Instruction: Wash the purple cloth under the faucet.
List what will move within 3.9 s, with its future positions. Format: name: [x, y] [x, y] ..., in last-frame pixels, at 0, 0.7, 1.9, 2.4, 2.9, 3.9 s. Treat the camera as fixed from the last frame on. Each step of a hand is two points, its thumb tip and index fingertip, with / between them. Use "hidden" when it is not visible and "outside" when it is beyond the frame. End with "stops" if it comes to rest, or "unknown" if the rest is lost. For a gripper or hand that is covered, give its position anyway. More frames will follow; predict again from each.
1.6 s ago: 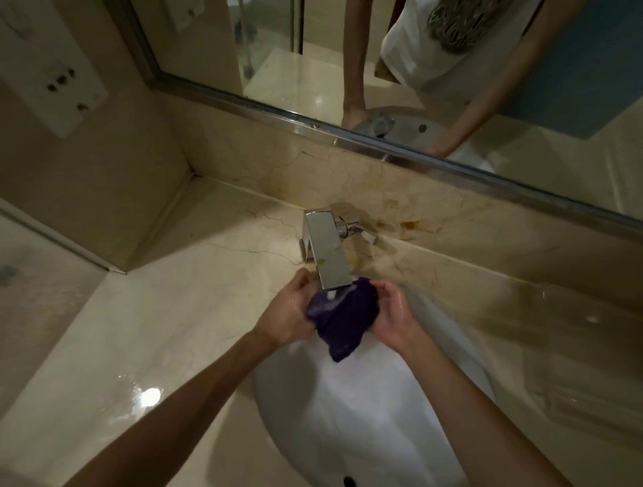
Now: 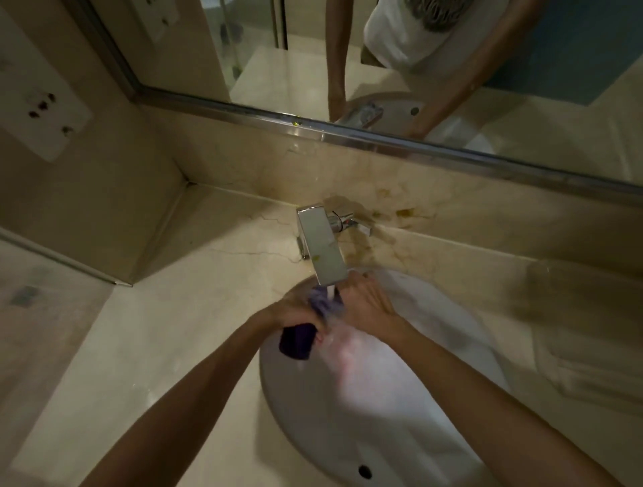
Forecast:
purple cloth: [309, 323] [353, 313] [340, 320] [313, 313] [311, 315] [380, 332]
left hand: [323, 338]/[328, 308] [326, 314]/[329, 290] [327, 305]/[335, 297] [313, 336]/[314, 312] [329, 340]/[321, 303] [342, 320]/[351, 301]
right hand: [324, 302]/[334, 293] [353, 296]/[348, 287] [328, 338]/[334, 332] [326, 307]/[335, 291] [331, 303]/[337, 299] [371, 322]/[362, 338]

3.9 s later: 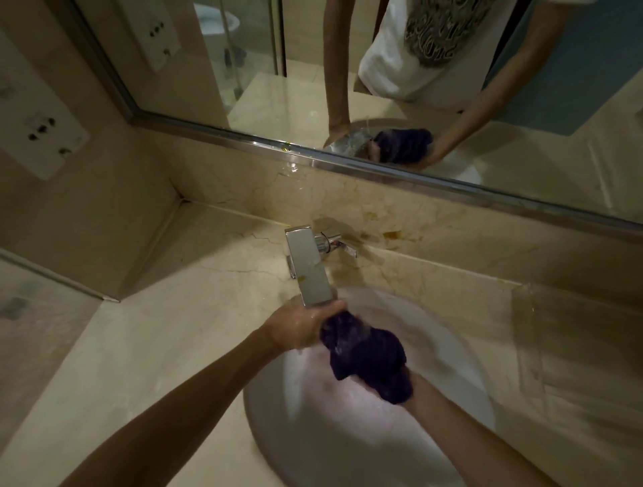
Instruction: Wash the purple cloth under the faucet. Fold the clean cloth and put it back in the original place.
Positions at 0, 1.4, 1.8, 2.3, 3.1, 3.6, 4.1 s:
purple cloth: [366, 353] [319, 373] [324, 395] [321, 378] [338, 423] [364, 428] [429, 433]
left hand: [328, 340]/[338, 322] [326, 406]/[327, 391] [325, 440]/[330, 412] [293, 423]/[299, 397] [339, 445]/[322, 406] [380, 419]/[380, 414] [424, 434]/[425, 408]
right hand: [357, 342]/[348, 359] [328, 363]/[316, 335] [326, 425]/[324, 350] [357, 266]/[346, 245] [333, 398]/[348, 390] [403, 389]/[402, 380] [486, 451]/[480, 407]

